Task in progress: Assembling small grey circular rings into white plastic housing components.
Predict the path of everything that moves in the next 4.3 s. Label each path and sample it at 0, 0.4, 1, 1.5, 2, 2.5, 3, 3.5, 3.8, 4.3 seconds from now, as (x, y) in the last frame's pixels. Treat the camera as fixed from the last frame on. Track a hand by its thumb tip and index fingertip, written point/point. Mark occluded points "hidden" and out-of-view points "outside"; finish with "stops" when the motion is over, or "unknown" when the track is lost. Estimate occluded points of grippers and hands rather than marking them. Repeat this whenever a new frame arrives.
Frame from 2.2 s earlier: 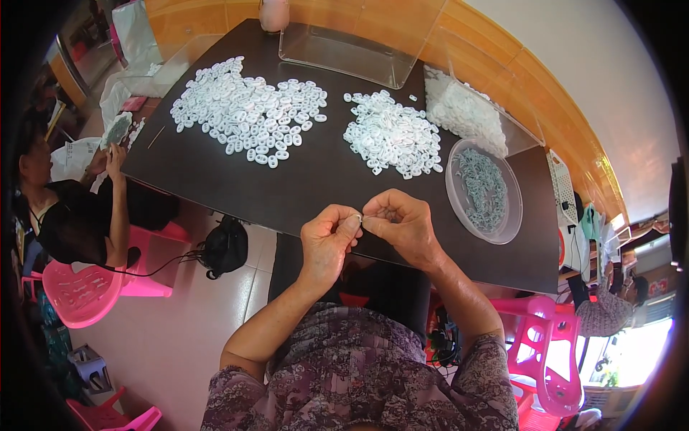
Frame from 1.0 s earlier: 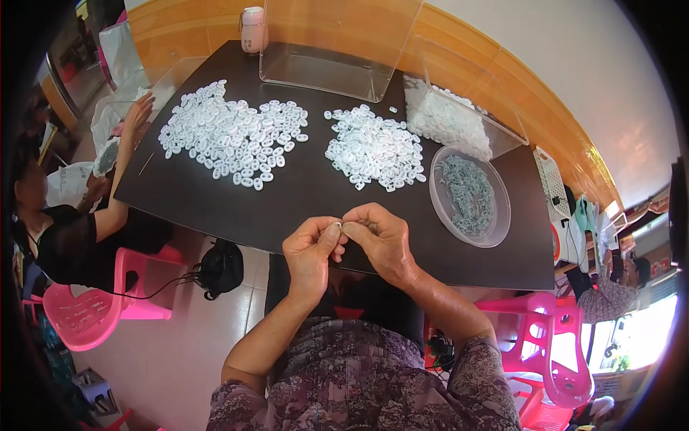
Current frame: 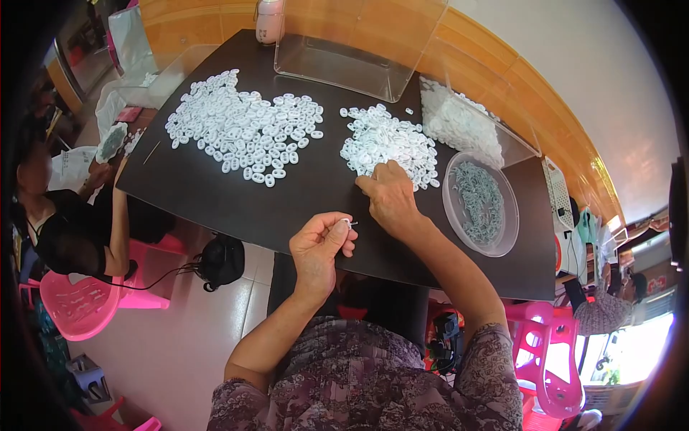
small white plastic housing: (347, 222) (342, 223) (332, 225) (346, 231) (350, 234) (347, 234) (345, 235) (344, 234) (343, 235) (347, 240)
small grey ring piece: (354, 224) (350, 224) (340, 224) (352, 226) (353, 230) (350, 230) (348, 232) hidden hidden hidden
white oval two-hole plastic cover: hidden (352, 200) (353, 204) (362, 217) (356, 220) (352, 222) (350, 224) (346, 229) stops
left hand: (344, 222)/(349, 218) (339, 223)/(345, 219) (328, 224)/(332, 216) (343, 230)/(347, 223) (348, 231)/(350, 227) (346, 233)/(348, 229) (345, 234)/(343, 225) (343, 233)/(343, 220) (340, 233)/(340, 220) (339, 237)/(344, 224)
right hand: (372, 192)/(368, 190) (361, 200)/(357, 195) (360, 205)/(358, 202) (369, 216)/(362, 210) (364, 220)/(359, 213) (362, 221)/(356, 215) (359, 222)/(354, 218) (354, 228)/(348, 222) (350, 244)/(348, 229) (354, 246)/(351, 227)

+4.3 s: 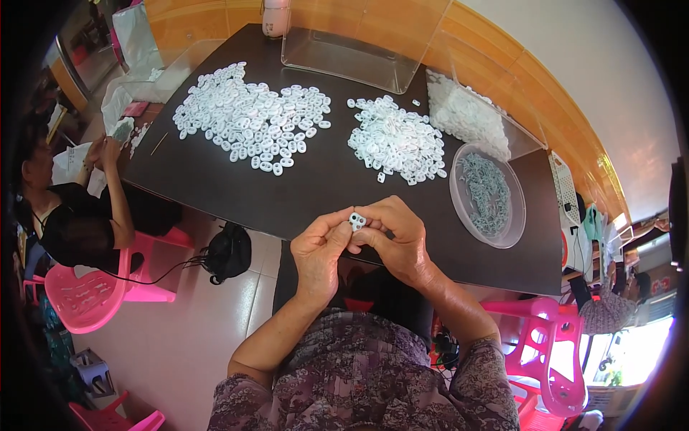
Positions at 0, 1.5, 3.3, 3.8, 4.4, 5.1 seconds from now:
left hand: (347, 225)/(352, 211) (340, 236)/(344, 220) (376, 178)/(370, 173) (373, 216)/(374, 215) (372, 215)/(374, 214) (387, 229)/(387, 230)
right hand: (362, 234)/(360, 214) (348, 242)/(355, 223) (500, 128)/(501, 124) (461, 195)/(464, 193) (464, 191)/(467, 192) (425, 223)/(425, 216)

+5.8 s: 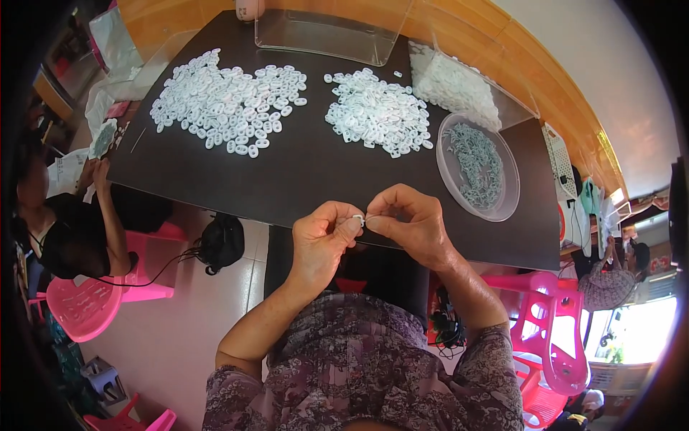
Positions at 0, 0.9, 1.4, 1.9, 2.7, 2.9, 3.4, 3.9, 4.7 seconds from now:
small white plastic housing: (358, 220) (349, 222) (345, 220) (341, 212) (336, 195) (339, 195) (337, 199) (334, 198) (340, 201)
small grey ring piece: (365, 220) (355, 221) (351, 221) (346, 211) (343, 193) stops
white oval two-hole plastic cover: hidden hidden hidden hidden hidden hidden (338, 164) (344, 172) (349, 187)
left hand: (360, 218)/(362, 217) (352, 220)/(353, 218) (347, 219)/(348, 218) (342, 212)/(345, 211) (336, 196)/(339, 193) (338, 195)/(341, 192) (334, 197)/(338, 195) (332, 198)/(335, 195) (342, 201)/(344, 194)
right hand: (372, 221)/(374, 212) (363, 221)/(365, 211) (357, 219)/(360, 210) (353, 209)/(353, 205) (374, 164)/(370, 157) (392, 144)/(378, 132) (374, 163)/(370, 155) (349, 175)/(348, 169) (360, 187)/(355, 181)

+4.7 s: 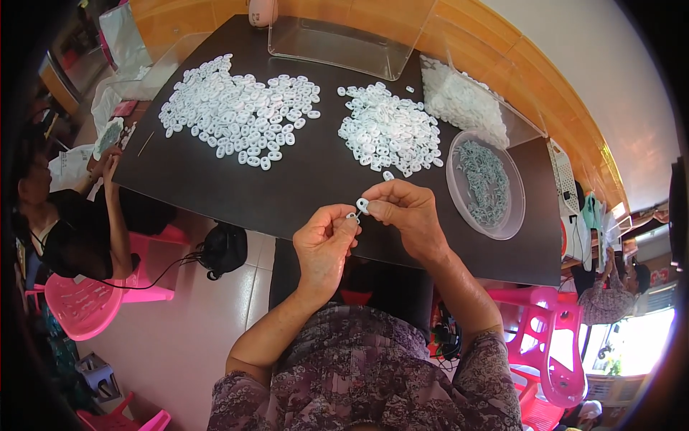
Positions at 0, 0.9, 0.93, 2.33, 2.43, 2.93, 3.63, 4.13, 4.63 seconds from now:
small white plastic housing: (352, 218) (353, 218) (353, 218) (349, 220) (350, 220) (355, 225) (352, 232) (350, 236) (351, 237)
white oval two-hole plastic cover: (363, 206) (361, 210) (361, 209) (349, 215) (350, 216) (356, 217) (353, 224) stops
left hand: (354, 218)/(356, 211) (355, 221)/(354, 203) (355, 222)/(354, 203) (347, 221)/(347, 203) (349, 222)/(349, 203) (346, 220)/(352, 205) (345, 229)/(347, 213) (341, 234)/(342, 217) (345, 237)/(345, 217)
right hand: (372, 205)/(367, 198) (369, 207)/(363, 202) (369, 207)/(363, 202) (360, 215)/(355, 211) (359, 216)/(356, 210) (358, 232)/(360, 212) (356, 237)/(360, 214) (349, 243)/(355, 218) (349, 239)/(358, 221)

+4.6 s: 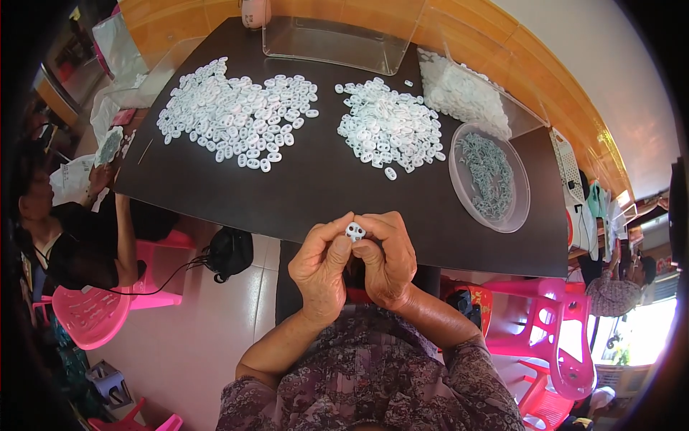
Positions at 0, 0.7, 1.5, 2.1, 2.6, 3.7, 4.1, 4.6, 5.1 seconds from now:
small white plastic housing: (354, 237) (349, 239) (342, 234) (347, 250) (345, 253) (452, 148) (496, 70) hidden hidden
white oval two-hole plastic cover: (355, 230) (350, 234) (343, 230) (348, 246) (346, 249) (452, 146) (496, 69) hidden hidden
left hand: (347, 237)/(347, 217) (343, 243)/(342, 225) (334, 239)/(333, 224) (342, 259)/(339, 238) (338, 260)/(337, 241) (369, 203)/(376, 191) (361, 159)/(375, 152) (350, 167)/(362, 157) (363, 170)/(368, 166)
right hand: (352, 239)/(361, 220) (353, 237)/(356, 222) (346, 233)/(349, 218) (349, 253)/(354, 231) (345, 254)/(351, 238) (453, 155)/(458, 144) (501, 68)/(500, 63) (491, 92)/(491, 84) (496, 150)/(498, 146)

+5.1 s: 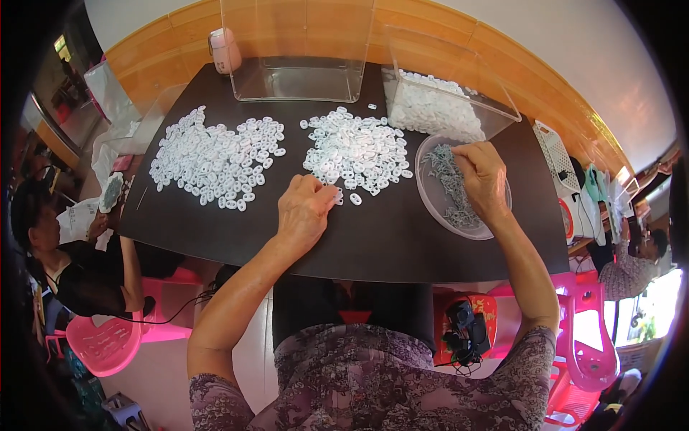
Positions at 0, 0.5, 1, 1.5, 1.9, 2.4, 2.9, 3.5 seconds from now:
small white plastic housing: hidden hidden (344, 233) (338, 235) (338, 235) (327, 240) (326, 245) (321, 245)
small grey ring piece: hidden hidden hidden hidden hidden (339, 238) (331, 244) (324, 244)
left hand: (329, 199)/(332, 195) (331, 190)/(327, 189) (341, 232)/(340, 226) (335, 230)/(335, 229) (335, 234)/(339, 229) (327, 241)/(332, 237) (325, 245)/(330, 242) (321, 246)/(326, 244)
right hand: (458, 157)/(458, 152) (454, 181)/(453, 177) (421, 173)/(421, 172) (428, 166)/(430, 165) (372, 233)/(367, 228) (346, 241)/(344, 233) (338, 248)/(336, 236) (326, 244)/(328, 239)

